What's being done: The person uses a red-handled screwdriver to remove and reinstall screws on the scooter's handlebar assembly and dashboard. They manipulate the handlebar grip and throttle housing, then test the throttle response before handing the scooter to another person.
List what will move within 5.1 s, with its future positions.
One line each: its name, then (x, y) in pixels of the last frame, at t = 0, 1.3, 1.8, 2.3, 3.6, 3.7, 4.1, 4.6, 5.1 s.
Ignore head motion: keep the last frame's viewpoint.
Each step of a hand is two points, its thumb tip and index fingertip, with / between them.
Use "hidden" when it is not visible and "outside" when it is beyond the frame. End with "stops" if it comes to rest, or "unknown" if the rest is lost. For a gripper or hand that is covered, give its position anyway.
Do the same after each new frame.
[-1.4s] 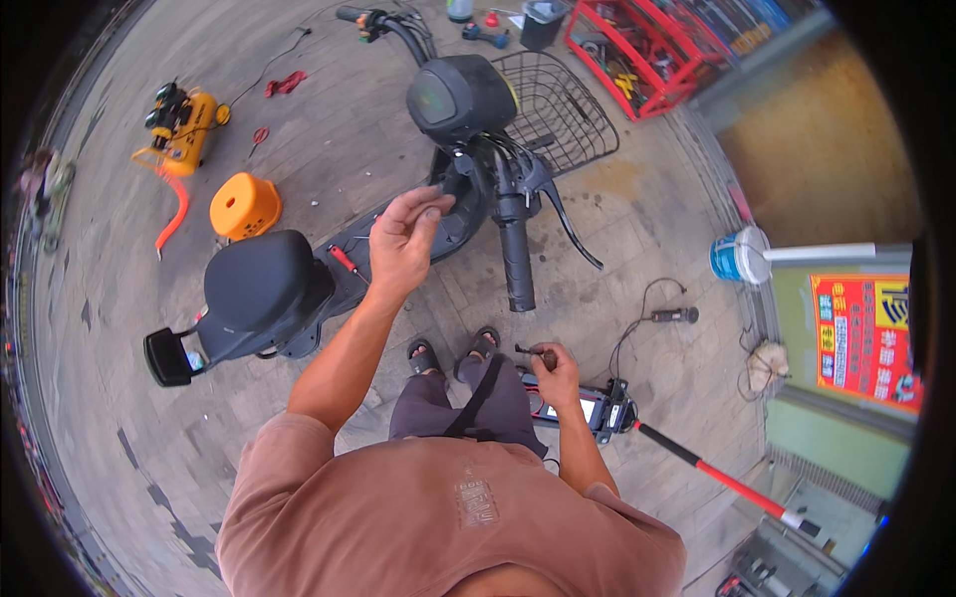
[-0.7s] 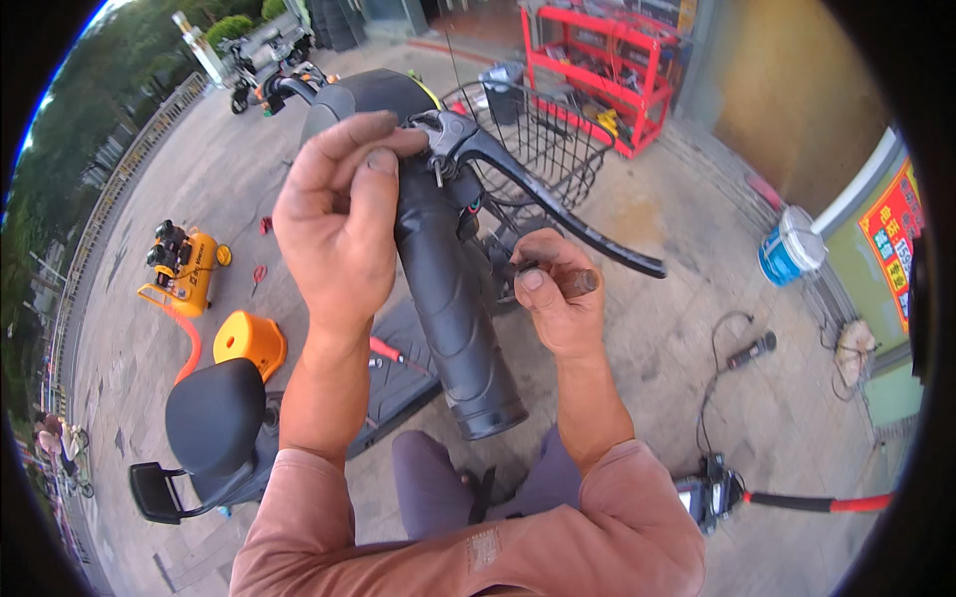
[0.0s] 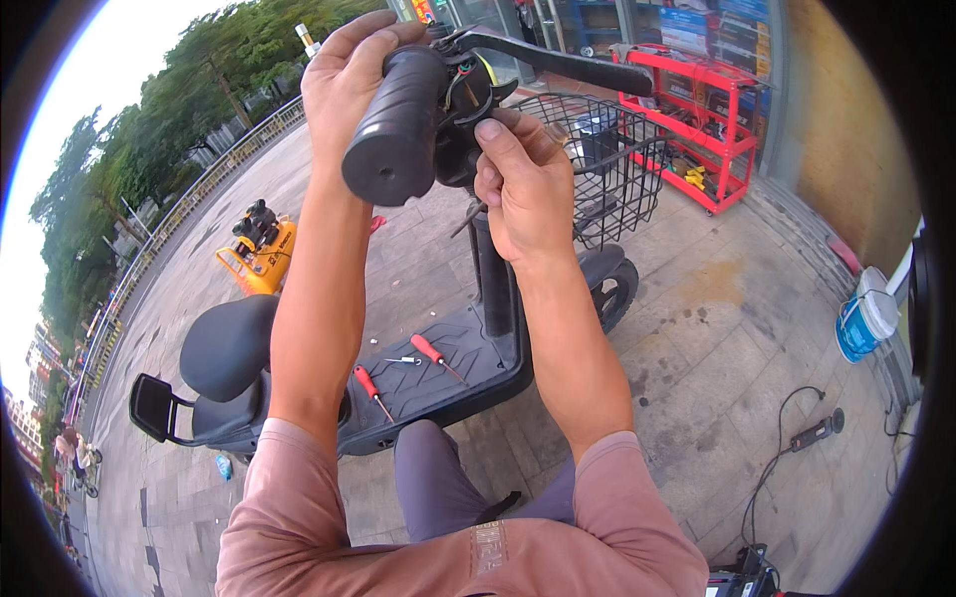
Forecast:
screwdriver with translucent red-amber handle: hidden (540, 134) (523, 124) (541, 149) (564, 200) (564, 196) (504, 198) (471, 226) (511, 121)
small black plastic throttle housing cover: (478, 113) (473, 108) (455, 105) (474, 116) (509, 165) (503, 162) (441, 186) (417, 206) (445, 111)
scooter handlebar with black grip: (415, 104) (410, 106) (405, 108) (404, 110) (384, 108) stops
left hand: (390, 31)/(394, 15) (394, 165)/(387, 135) (417, 169)/(402, 131) (402, 178)/(390, 145) (453, 406)/(454, 416) (454, 406)/(455, 416) (444, 407)/(443, 408) (419, 384)/(421, 377) (407, 208)/(402, 172)
right hand: (483, 126)/(485, 118) (479, 118)/(484, 109) (459, 118)/(465, 109) (481, 137)/(486, 129) (512, 188)/(515, 177) (510, 184)/(514, 174) (449, 199)/(456, 188) (422, 230)/(425, 219) (449, 114)/(452, 108)

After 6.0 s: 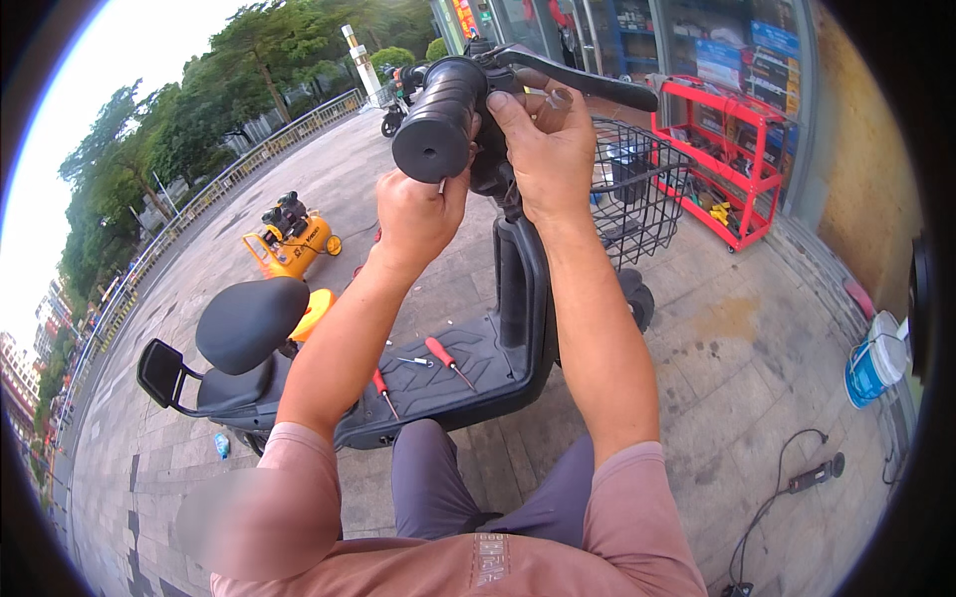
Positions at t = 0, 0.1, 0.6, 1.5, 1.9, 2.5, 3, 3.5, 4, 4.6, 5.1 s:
screwdriver with translucent red-amber handle: (551, 110) (551, 108) (550, 103) hidden hidden hidden hidden (536, 129) (531, 129) (543, 105) (526, 180)
left hand: (458, 159)/(467, 124) (459, 158)/(468, 124) (464, 154)/(478, 122) (459, 154)/(479, 123) (461, 157)/(478, 123) (465, 157)/(479, 129) (457, 140)/(448, 119) (465, 140)/(447, 115) (461, 141)/(445, 114) (462, 136)/(460, 122) (470, 139)/(464, 122)
right hand: (496, 98)/(513, 82) (495, 98)/(515, 77) (494, 94)/(500, 88) (504, 82)/(513, 91) (510, 71)/(506, 86) (526, 82)/(521, 94) (505, 87)/(515, 90) (491, 104)/(508, 82) (490, 107)/(505, 83) (495, 82)/(493, 80) (508, 76)/(506, 83)

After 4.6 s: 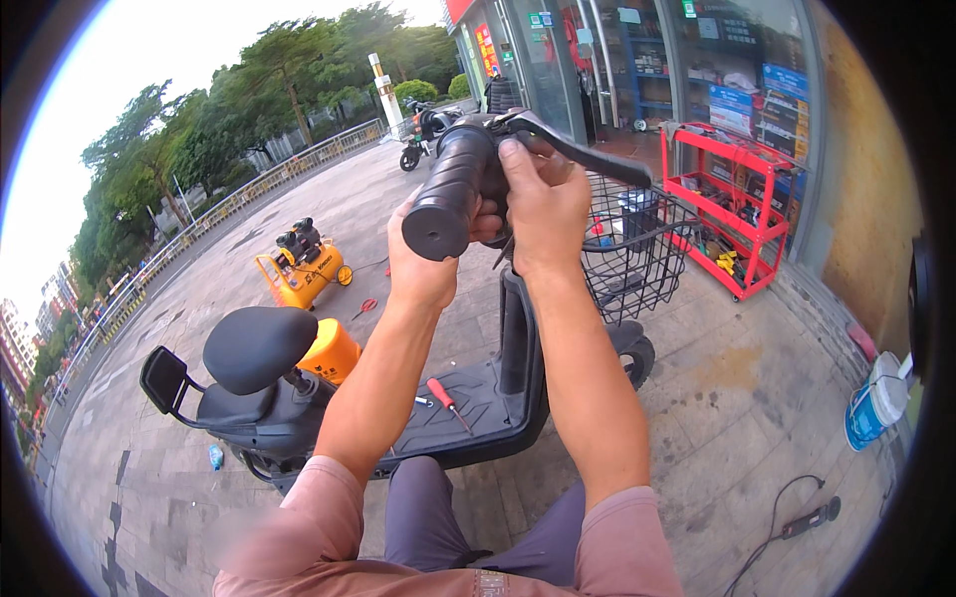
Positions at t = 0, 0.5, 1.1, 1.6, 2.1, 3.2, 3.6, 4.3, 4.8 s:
screwdriver with translucent red-amber handle: (550, 170) (530, 242) (594, 283) (590, 361) (574, 378) (595, 362) (606, 262) (584, 247) (568, 236)
left hand: (472, 196)/(471, 180) (479, 199)/(475, 181) (456, 268)/(462, 256) (481, 302)/(498, 282) (475, 283)/(496, 255) (489, 268)/(512, 247) (473, 277)/(491, 266) (458, 290)/(476, 277) (447, 292)/(463, 281)
right hand: (506, 145)/(505, 142) (519, 140)/(517, 145) (631, 241)/(590, 243) (605, 381)/(652, 332) (580, 400)/(634, 366) (595, 387)/(652, 353) (599, 276)/(657, 253) (578, 254)/(630, 238) (549, 238)/(608, 216)

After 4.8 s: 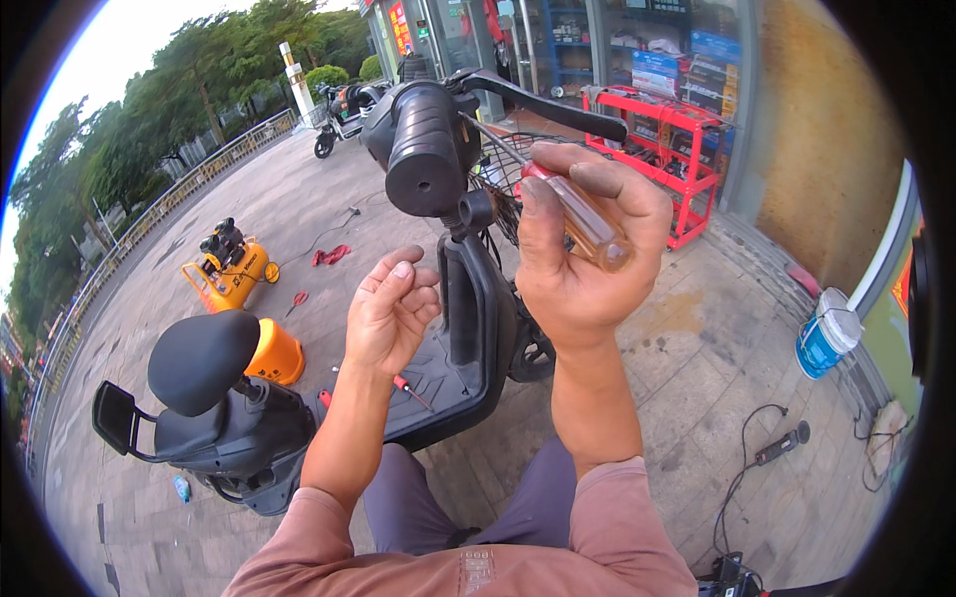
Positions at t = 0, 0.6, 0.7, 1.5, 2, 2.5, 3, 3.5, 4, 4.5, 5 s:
screwdriver with translucent red-amber handle: (547, 185) (533, 198) (532, 199) (527, 190) (535, 174) (550, 178) (640, 199) (630, 201) (640, 107) (608, 122) (614, 182)
left hand: (399, 265)/(414, 251) (402, 267)/(416, 257) (403, 268)/(417, 257) (402, 271)/(413, 261) (405, 278)/(417, 268) (474, 346)/(480, 349) (503, 463)/(507, 466) (510, 474)/(516, 475) (506, 471)/(507, 471) (511, 471)/(512, 470) (517, 470)/(517, 469)
right hand: (525, 188)/(587, 163) (496, 209)/(551, 177) (495, 212)/(552, 179) (500, 203)/(562, 169) (512, 187)/(588, 148) (547, 206)/(593, 187) (604, 200)/(650, 161) (601, 202)/(652, 136) (620, 159)/(684, 106) (581, 184)/(643, 126) (584, 211)/(651, 145)

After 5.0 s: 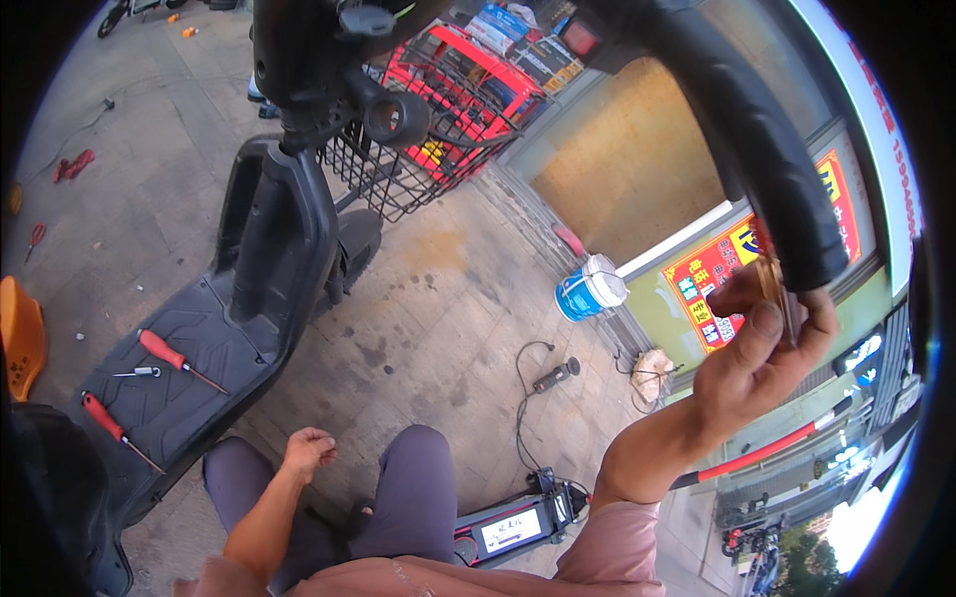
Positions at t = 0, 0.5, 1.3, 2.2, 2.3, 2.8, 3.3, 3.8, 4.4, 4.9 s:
screwdriver with translucent red-amber handle: (769, 269) (771, 274) (771, 248) (697, 281) (701, 281) (694, 277) (698, 272) (701, 275) (727, 266) (713, 263)
left hand: (331, 439)/(329, 437) (359, 381)/(358, 376) (514, 82)/(526, 92) (534, 74)/(563, 86) (536, 71)/(565, 85) (545, 60)/(567, 69) (547, 45)/(569, 63) (549, 49)/(568, 61) (549, 47)/(571, 63) (464, 85)/(486, 90)
right hand: (788, 308)/(795, 263) (742, 267)/(794, 252) (748, 244)/(793, 237) (700, 324)/(731, 303) (705, 328)/(734, 302) (685, 322)/(728, 306) (675, 320)/(730, 305) (676, 323)/(732, 313) (697, 325)/(760, 295) (685, 312)/(741, 298)

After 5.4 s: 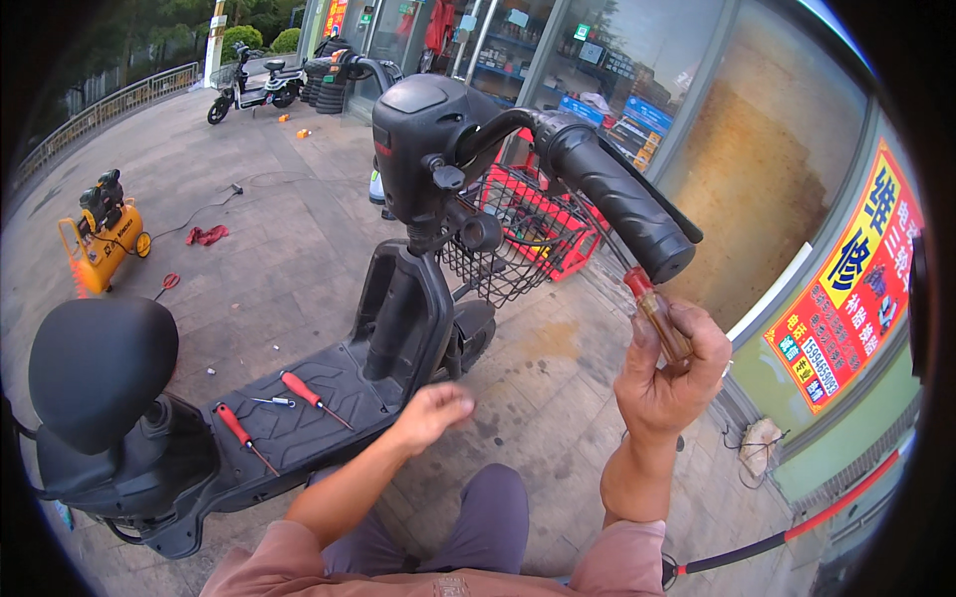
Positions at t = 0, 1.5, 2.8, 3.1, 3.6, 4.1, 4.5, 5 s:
screwdriver with translucent red-amber handle: (639, 284) (670, 287) (657, 288) (667, 283) stops
left hand: (467, 406)/(473, 406) (422, 478)/(419, 481) stops
right hand: (628, 333)/(689, 300) (661, 329)/(704, 312) (665, 327)/(699, 313) (668, 326)/(698, 311) (671, 322)/(692, 308) (679, 323)/(709, 305) (673, 325)/(705, 308) (665, 319)/(702, 304)

